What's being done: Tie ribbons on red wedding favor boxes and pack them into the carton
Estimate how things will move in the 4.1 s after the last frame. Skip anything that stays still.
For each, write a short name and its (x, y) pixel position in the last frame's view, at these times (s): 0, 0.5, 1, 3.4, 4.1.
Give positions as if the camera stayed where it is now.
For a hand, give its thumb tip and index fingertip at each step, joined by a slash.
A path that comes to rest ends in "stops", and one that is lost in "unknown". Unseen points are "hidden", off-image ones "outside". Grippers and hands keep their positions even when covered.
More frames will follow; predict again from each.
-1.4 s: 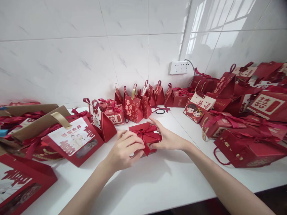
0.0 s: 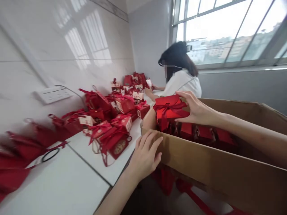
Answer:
red hexagonal favor box with ribbon bow: (171, 109) (193, 120) (206, 138) hidden hidden
left hand: (158, 152)/(161, 140) (174, 144)/(169, 137) (171, 139)/(170, 138) unknown
right hand: (175, 120)/(174, 93) (195, 125)/(195, 108) (214, 143)/(199, 127) outside unknown

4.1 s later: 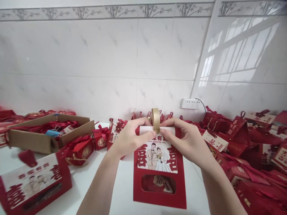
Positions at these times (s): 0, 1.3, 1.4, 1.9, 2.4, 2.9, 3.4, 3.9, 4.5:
red windowed gift box with gold handle and wedding couple print: (159, 166) (167, 158) (171, 160) (162, 159) (166, 158) (164, 160) (176, 171) (167, 160) (170, 154)
left hand: (157, 132)/(154, 134) (167, 140)/(166, 141) (169, 138)/(164, 143) (165, 134)/(166, 140) (166, 133)/(168, 138) (163, 131)/(162, 138) (172, 146)/(174, 146) (170, 139)/(173, 143) (164, 126)/(163, 132)
right hand: (162, 129)/(159, 129) (168, 124)/(168, 129) (169, 123)/(167, 129) (168, 126)/(164, 125) (169, 122)/(166, 120) (168, 123)/(167, 117) (172, 126)/(172, 138) (175, 123)/(166, 128) (176, 117)/(170, 122)

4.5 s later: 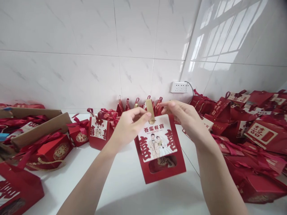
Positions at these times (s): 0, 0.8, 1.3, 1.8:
red windowed gift box with gold handle and wedding couple print: (160, 148) (171, 119) (156, 119) (168, 121)
left hand: (153, 114)/(151, 121) (154, 116)/(154, 99) (140, 103)/(144, 103) (148, 110)/(153, 101)

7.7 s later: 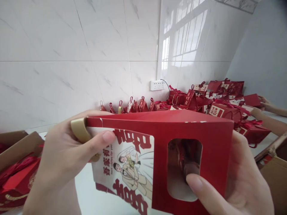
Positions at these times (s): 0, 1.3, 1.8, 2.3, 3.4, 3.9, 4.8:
red windowed gift box with gold handle and wedding couple print: (161, 164) (163, 162) (164, 162) (160, 162) (135, 159) (71, 171) outside
left hand: (117, 125)/(112, 122) (109, 130)/(103, 129) (108, 130)/(104, 131) (105, 129)/(101, 129) (100, 108)/(106, 115) unknown

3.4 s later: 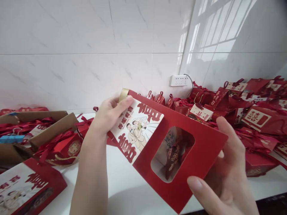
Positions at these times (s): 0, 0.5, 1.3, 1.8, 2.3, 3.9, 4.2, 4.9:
red windowed gift box with gold handle and wedding couple print: (164, 146) (110, 144) outside (50, 128) (49, 137) hidden hidden outside
right hand: (182, 168)/(217, 118) (122, 185)/(153, 139) (3, 203)/(49, 164) (45, 160)/(74, 141) (53, 166)/(58, 160) outside outside outside/(84, 202)

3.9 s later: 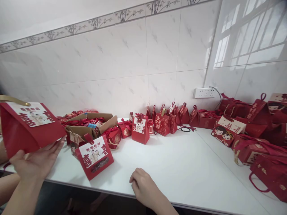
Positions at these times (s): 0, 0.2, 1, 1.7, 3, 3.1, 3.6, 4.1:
red windowed gift box with gold handle and wedding couple print: hidden (31, 127) (97, 118) (272, 128) outside outside outside outside
right hand: (137, 183)/(131, 185) (137, 183)/(130, 185) (137, 171)/(137, 157) (272, 154)/(261, 128) outside outside outside outside

